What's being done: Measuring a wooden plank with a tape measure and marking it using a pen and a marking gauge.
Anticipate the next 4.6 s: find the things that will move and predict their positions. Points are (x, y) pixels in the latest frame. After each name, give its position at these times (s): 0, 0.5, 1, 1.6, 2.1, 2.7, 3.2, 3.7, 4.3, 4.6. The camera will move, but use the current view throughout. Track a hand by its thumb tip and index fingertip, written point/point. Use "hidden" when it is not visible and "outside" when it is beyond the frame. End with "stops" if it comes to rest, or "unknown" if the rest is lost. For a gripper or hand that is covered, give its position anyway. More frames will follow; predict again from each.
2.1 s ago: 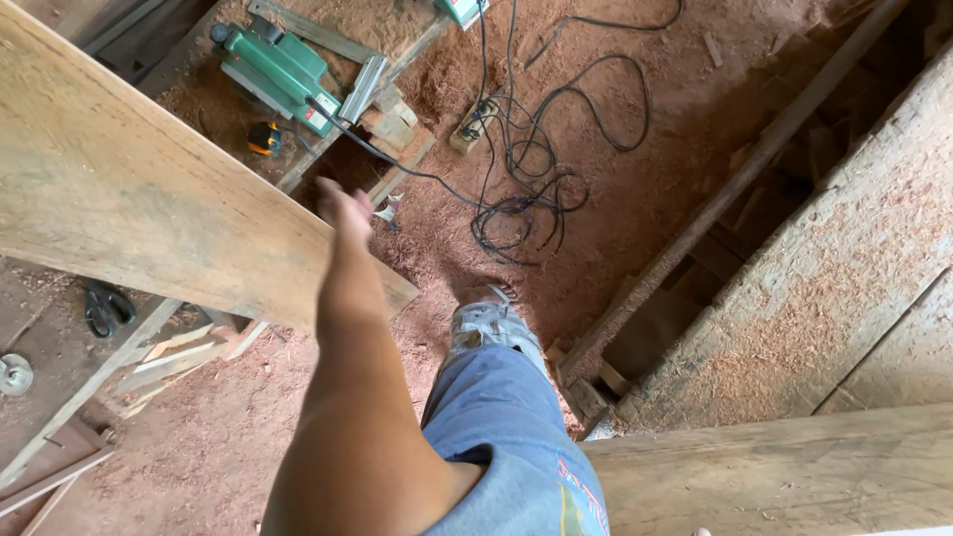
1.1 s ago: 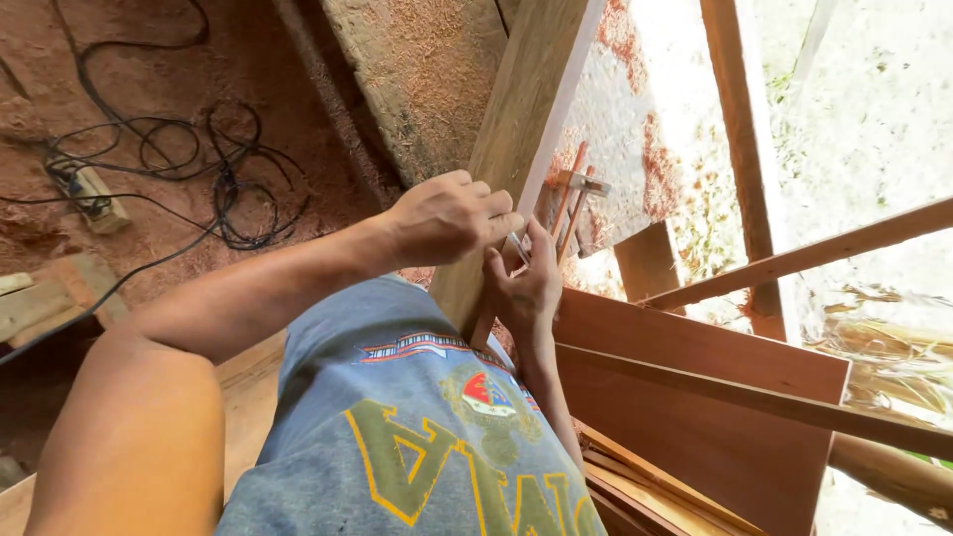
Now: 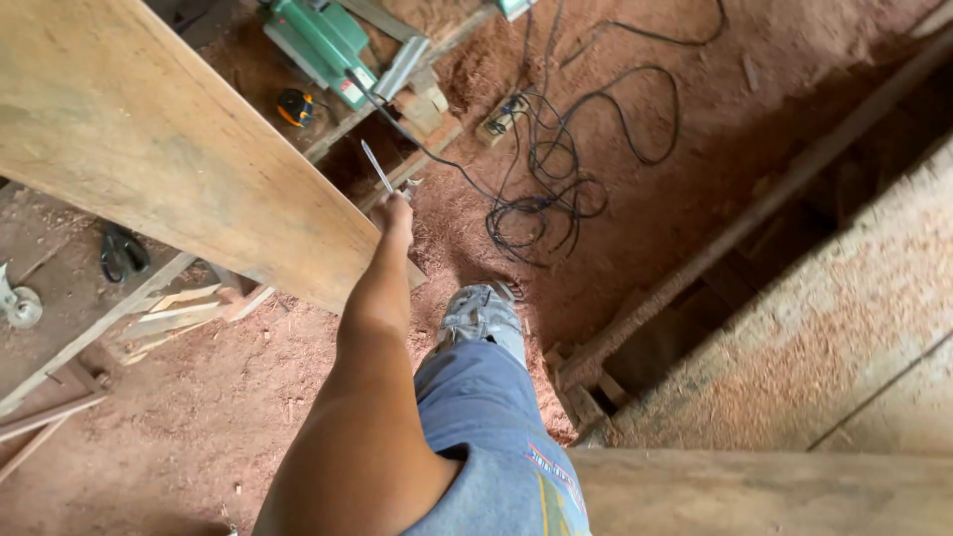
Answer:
long wooden plank: hidden hidden hidden outside outside outside (864, 535) outside outside outside
pen: (378, 168) (324, 112) hidden hidden hidden hidden hidden hidden hidden hidden
left hand: (395, 188)/(399, 190) (345, 126)/(340, 126) (449, 174)/(433, 164) (589, 534)/outside (631, 529)/(711, 527) (605, 484)/(693, 479) (610, 481)/(677, 478) (587, 487)/(691, 506) (615, 534)/(723, 534) (630, 535)/(722, 535)

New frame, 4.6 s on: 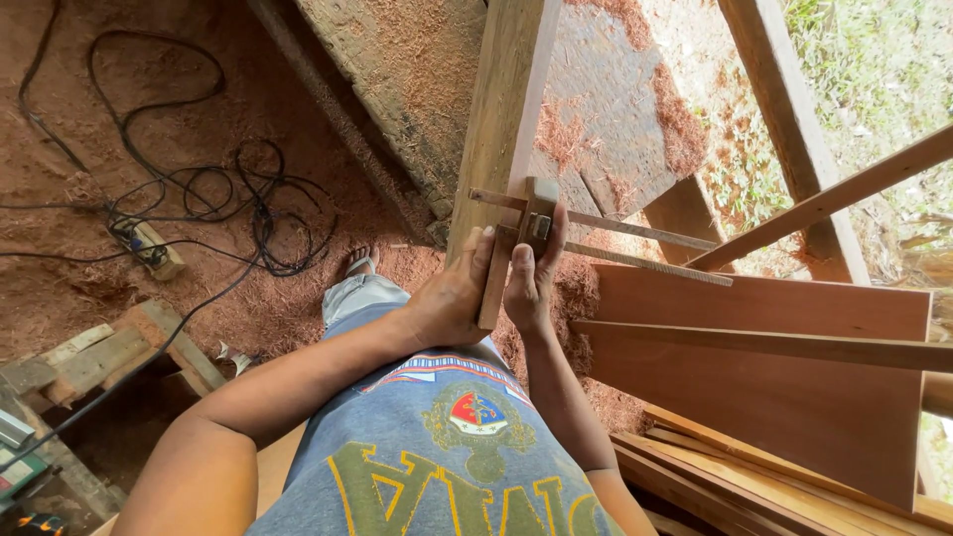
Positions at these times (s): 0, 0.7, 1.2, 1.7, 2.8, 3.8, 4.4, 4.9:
long wooden plank: (505, 134) (504, 136) (512, 143) (508, 155) (510, 132) (509, 134) (512, 134) (520, 131)
wooden marking gauge: (539, 217) (615, 213) (855, 263) (643, 209) (558, 223) (617, 209) (612, 211) (548, 223)
right hand: (524, 246)/(563, 207) (624, 230)/(662, 205) (818, 290)/(814, 221) (659, 215)/(639, 208) (552, 263)/(585, 215) (614, 234)/(660, 197) (624, 221)/(616, 203) (540, 257)/(577, 221)

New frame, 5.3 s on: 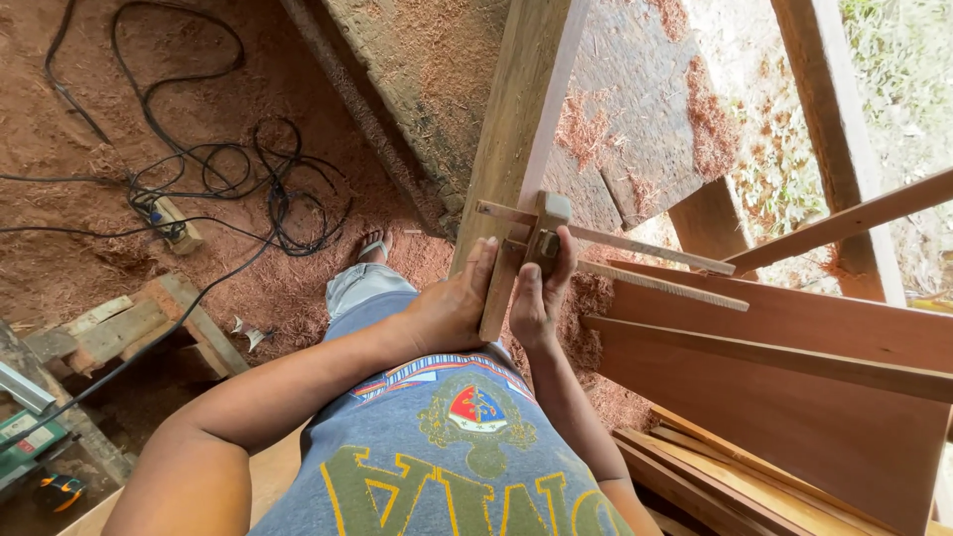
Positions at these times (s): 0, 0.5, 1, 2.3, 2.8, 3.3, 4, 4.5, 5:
long wooden plank: (523, 134) (519, 137) (512, 155) (524, 136) (522, 144) (518, 142) (522, 136) (520, 135) (512, 135)
wooden marking gauge: (548, 232) (631, 223) (653, 237) (560, 205) (672, 258) (627, 239) (551, 237) (549, 229) (552, 202)
right hand: (533, 263)/(566, 228) (626, 258)/(678, 216) (679, 255)/(664, 232) (545, 234)/(578, 198) (666, 277)/(721, 245) (641, 246)/(626, 232) (534, 275)/(586, 240) (535, 259)/(565, 225) (537, 237)/(563, 203)

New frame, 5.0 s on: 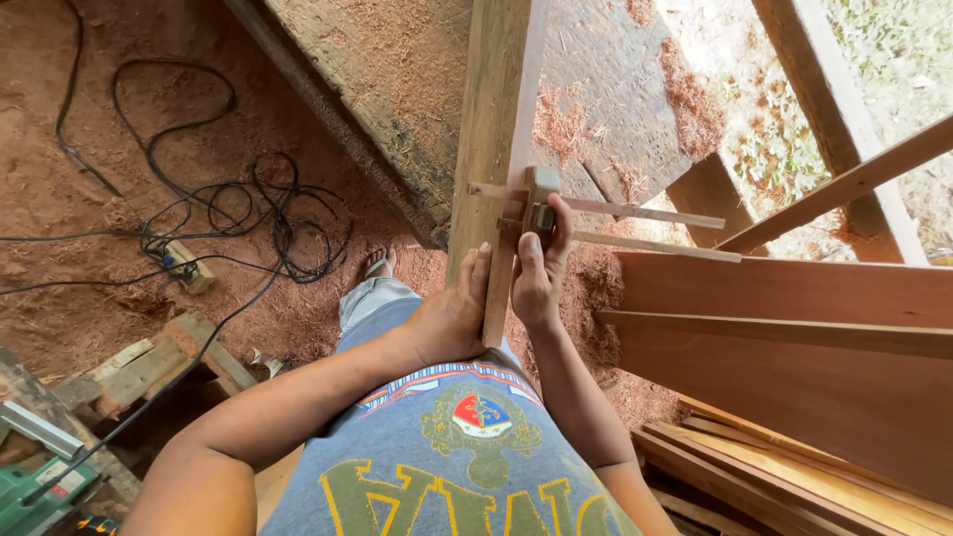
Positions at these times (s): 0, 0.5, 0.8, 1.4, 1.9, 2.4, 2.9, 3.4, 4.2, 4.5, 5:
long wooden plank: (494, 141) (493, 163) (496, 131) (490, 150) (487, 168) (493, 167) (497, 168) (499, 158) (511, 19) outside (515, 5)
wooden marking gauge: (539, 205) (547, 129) (533, 259) (530, 304) (539, 286) (539, 263) (523, 329) (527, 320) (543, 63) stops
left hand: (491, 332)/(477, 246) (488, 328)/(476, 241) (492, 323)/(486, 246) (488, 312)/(499, 257) (494, 305)/(502, 255) (497, 295)/(498, 242) (497, 317)/(478, 252) (497, 311)/(510, 272) (488, 288)/(472, 220) (497, 278)/(477, 201) (502, 291)/(479, 208)
right hand: (528, 243)/(551, 205) (535, 164)/(558, 123) (520, 282)/(544, 244) (519, 332)/(541, 292) (530, 316)/(550, 280) (526, 302)/(551, 264) (502, 371)/(532, 329) (514, 360)/(538, 319) (531, 85)/(554, 42) (505, 72)/(571, 25) (510, 93)/(567, 28)

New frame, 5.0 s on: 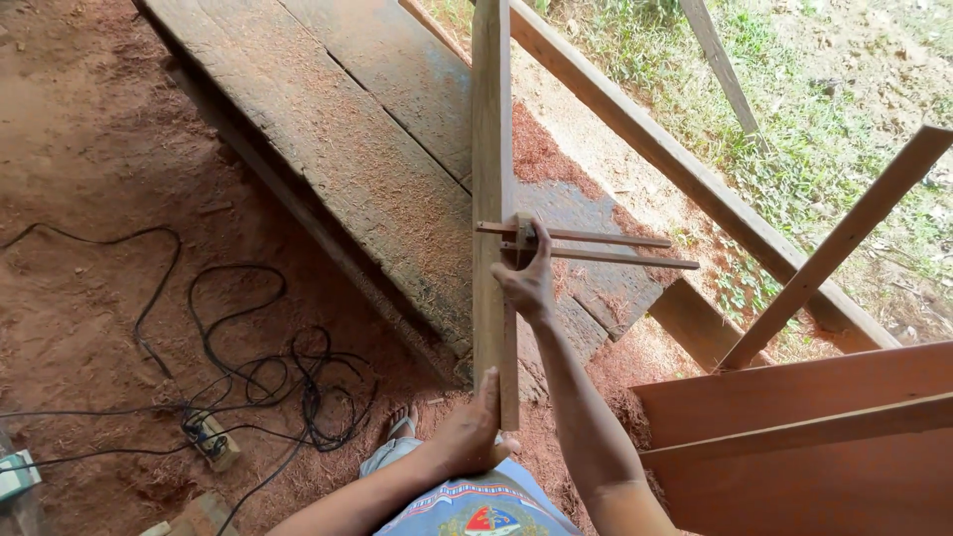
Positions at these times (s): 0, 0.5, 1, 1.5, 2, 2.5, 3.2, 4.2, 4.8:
long wooden plank: (493, 208) (509, 247) (543, 342) (564, 369) (571, 382) (559, 362) (552, 354) (546, 315) (533, 274)
wooden marking gauge: (524, 240) (572, 339) (615, 430) (632, 427) (653, 496) (610, 375) (622, 399) (603, 272) (584, 230)
left hand: (514, 444)/(484, 365) (519, 458)/(526, 399) (516, 390)/(525, 326) (545, 285)/(548, 281) (564, 340)/(553, 281) (562, 337)/(563, 287) (547, 335)/(525, 228) (565, 343)/(556, 236) (555, 344)/(542, 232)
right hand: (498, 268)/(536, 218) (552, 371)/(581, 315) (597, 465)/(626, 417) (628, 477)/(649, 414) outside/(664, 492) (613, 403)/(618, 366) (630, 432)/(639, 392) (602, 297)/(617, 262) (593, 246)/(592, 217)

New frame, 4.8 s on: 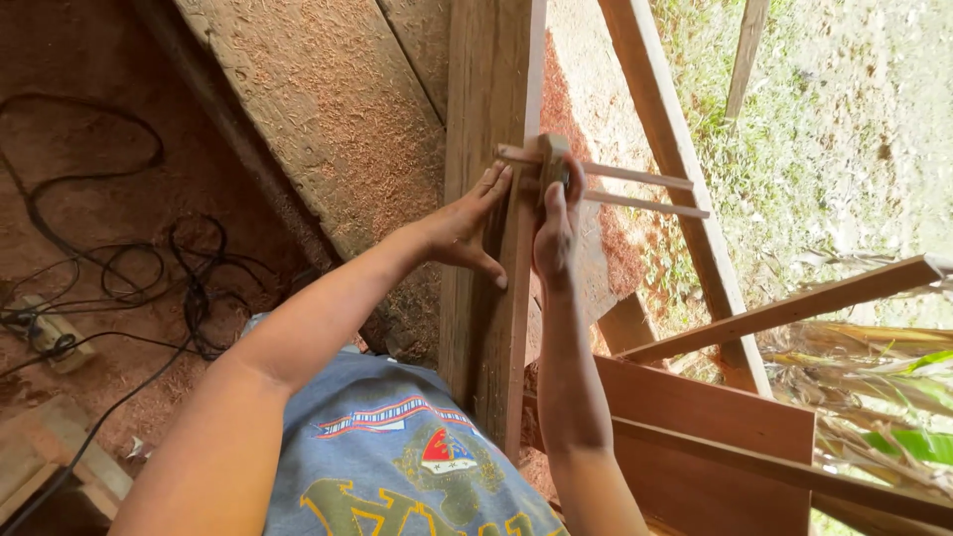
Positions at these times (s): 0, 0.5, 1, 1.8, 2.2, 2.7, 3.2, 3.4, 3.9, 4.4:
long wooden plank: (488, 208) (497, 220) (507, 229) (495, 220) (500, 217) (495, 225) (501, 253) (506, 248) (497, 242) (493, 223)
wooden marking gauge: (552, 168) (547, 369) (552, 306) (546, 153) (550, 247) (546, 355) (557, 445) (553, 423) (545, 338) (544, 261)
left hand: (500, 288)/(506, 163) (509, 282)/(517, 153) (514, 281)/(520, 144) (504, 364)/(498, 239) (508, 363)/(508, 240) (497, 350)/(498, 233) (505, 346)/(500, 221) (508, 351)/(503, 222) (493, 337)/(496, 220) (500, 343)/(529, 253)
right hand: (559, 188)/(563, 155) (547, 396)/(557, 364) (549, 334)/(562, 303) (545, 170)/(554, 134) (548, 272)/(561, 239) (542, 389)/(557, 356) (558, 484)/(568, 450) (551, 460)/(563, 427) (540, 369)/(555, 337) (540, 291)/(553, 254)

